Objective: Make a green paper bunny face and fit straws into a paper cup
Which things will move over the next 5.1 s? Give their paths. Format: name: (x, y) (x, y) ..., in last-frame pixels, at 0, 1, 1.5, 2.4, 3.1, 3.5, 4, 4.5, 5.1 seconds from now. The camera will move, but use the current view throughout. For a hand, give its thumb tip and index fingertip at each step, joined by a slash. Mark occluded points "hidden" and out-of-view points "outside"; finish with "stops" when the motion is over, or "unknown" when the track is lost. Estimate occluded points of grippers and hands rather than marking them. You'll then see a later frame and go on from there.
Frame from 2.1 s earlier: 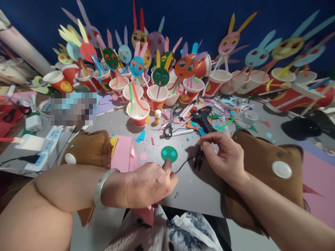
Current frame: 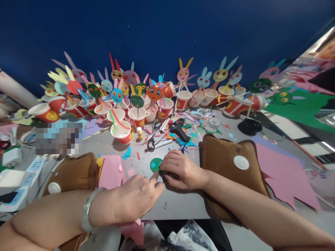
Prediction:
white marker pen: (164, 125) (164, 125) (164, 125) (164, 125) (164, 125) (163, 124) (163, 123) (162, 121) (177, 130)
left hand: (148, 196)/(147, 199) (144, 209)/(152, 187) (146, 195)/(152, 184) (149, 189)/(153, 179) (142, 202)/(153, 191) (147, 195)/(152, 191) (144, 198)/(149, 194) (149, 195)/(153, 188) (146, 199)/(150, 190)
right hand: (166, 174)/(161, 173) (166, 176)/(159, 174) (166, 173)/(160, 172) (166, 175)/(164, 175) (198, 140)/(197, 140) (177, 126)/(179, 126) (164, 128)/(164, 129) (168, 124)/(167, 120) (179, 125)/(183, 130)

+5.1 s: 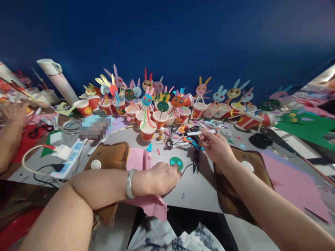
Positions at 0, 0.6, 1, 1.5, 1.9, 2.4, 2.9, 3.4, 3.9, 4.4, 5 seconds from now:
white marker pen: (198, 133) (197, 145) (196, 147) (199, 146) (201, 144) (202, 143) (197, 151) (196, 152) (194, 158) stops
black marker cap: (185, 134) (183, 154) (183, 156) (184, 155) (187, 153) (189, 152) hidden hidden hidden hidden hidden
left hand: (169, 187)/(172, 180) (192, 164)/(185, 158) (185, 157)/(182, 160) (179, 161)/(184, 158) (178, 158)/(183, 155) (185, 165)/(187, 162) (195, 161)/(186, 167) (189, 162)/(185, 167) (190, 164)/(186, 169) (188, 163)/(185, 168) (189, 162)/(188, 169)
right hand: (201, 128)/(203, 134) (201, 136)/(199, 142) (197, 143)/(195, 145) (197, 144)/(193, 147) (199, 140)/(195, 144) (200, 139)/(197, 143) (194, 152)/(190, 154) (192, 155)/(188, 155) (189, 163)/(183, 163) stops

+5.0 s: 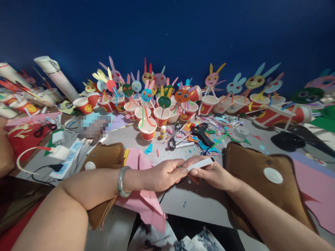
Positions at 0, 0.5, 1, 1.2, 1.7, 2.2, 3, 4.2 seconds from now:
white marker pen: (199, 165) (196, 161) (196, 161) (198, 163) (200, 163) (201, 164) (197, 158) (205, 155)
left hand: (191, 169)/(189, 177) (194, 169)/(188, 177) (194, 170)/(188, 178) (194, 170)/(187, 179) (194, 170)/(191, 178) (194, 168)/(192, 179) (192, 164)/(186, 175) (189, 169)/(182, 177)
right hand: (191, 171)/(185, 168) (190, 167)/(184, 167) (191, 166)/(185, 167) (192, 169)/(187, 168) (194, 169)/(188, 167) (194, 169)/(188, 167) (193, 161)/(186, 161) (193, 156)/(194, 161)

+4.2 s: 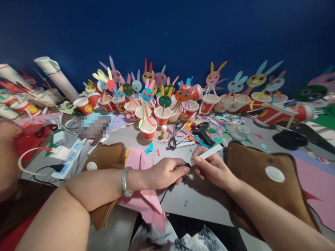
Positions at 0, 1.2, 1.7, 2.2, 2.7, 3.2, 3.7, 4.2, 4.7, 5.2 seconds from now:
white marker pen: (206, 155) (230, 166) (223, 164) (216, 161) (217, 159) (202, 153) (187, 158) (189, 162) (189, 164) hidden
black marker cap: (188, 166) (200, 174) (196, 172) (191, 170) (194, 170) (190, 169) (187, 169) (184, 169) (186, 170) (188, 172)
left hand: (190, 168)/(183, 177) (204, 174)/(189, 186) (195, 173)/(185, 182) (192, 174)/(183, 172) (197, 172)/(186, 183) (191, 165)/(186, 171) (189, 166)/(187, 168) (192, 171)/(187, 171) (194, 173)/(188, 171) (194, 177)/(187, 178)
right hand: (194, 156)/(195, 160) (212, 165)/(211, 169) (206, 163)/(208, 169) (200, 159)/(203, 167) (202, 159)/(204, 165) (199, 156)/(198, 147) (191, 163)/(183, 157) (194, 165)/(186, 161) (194, 166)/(188, 162) (194, 168)/(186, 163)

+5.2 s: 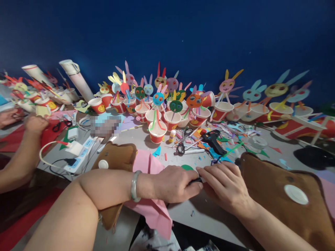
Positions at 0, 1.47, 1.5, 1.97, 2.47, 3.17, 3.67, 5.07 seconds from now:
white marker pen: hidden (222, 167) (222, 167) (219, 166) (229, 168) (258, 169) (285, 171) (224, 160)
black marker cap: (197, 181) (201, 180) (201, 180) (200, 180) (206, 180) (204, 183) (203, 184) hidden
left hand: (203, 186)/(195, 186) (208, 187)/(193, 190) (208, 188)/(193, 190) (206, 188)/(193, 192) (209, 185)/(192, 190) (211, 228)/(192, 223) (206, 192)/(201, 196) (182, 196)/(183, 194)
right hand: (204, 177)/(196, 171) (208, 169)/(205, 176) (208, 169)/(206, 176) (205, 168)/(204, 175) (215, 169)/(210, 177) unknown

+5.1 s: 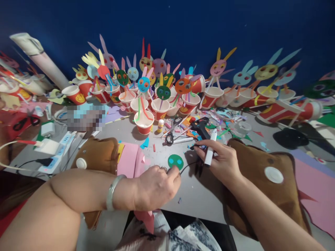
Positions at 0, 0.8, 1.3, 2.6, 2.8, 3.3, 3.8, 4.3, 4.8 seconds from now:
white marker pen: (211, 147) (202, 151) (200, 165) (193, 168) stops
left hand: (170, 186)/(171, 183) (176, 195)/(173, 173) (175, 193)/(171, 175) (177, 192)/(171, 175) (177, 192)/(173, 175) (176, 191)/(176, 170) (175, 191)/(174, 171) (172, 190)/(172, 175) (173, 190)/(172, 173)
right hand: (195, 147)/(196, 145) (192, 150)/(191, 146) (193, 166)/(185, 163) (194, 171)/(181, 168) (194, 171)/(181, 168) (192, 173)/(182, 170) stops

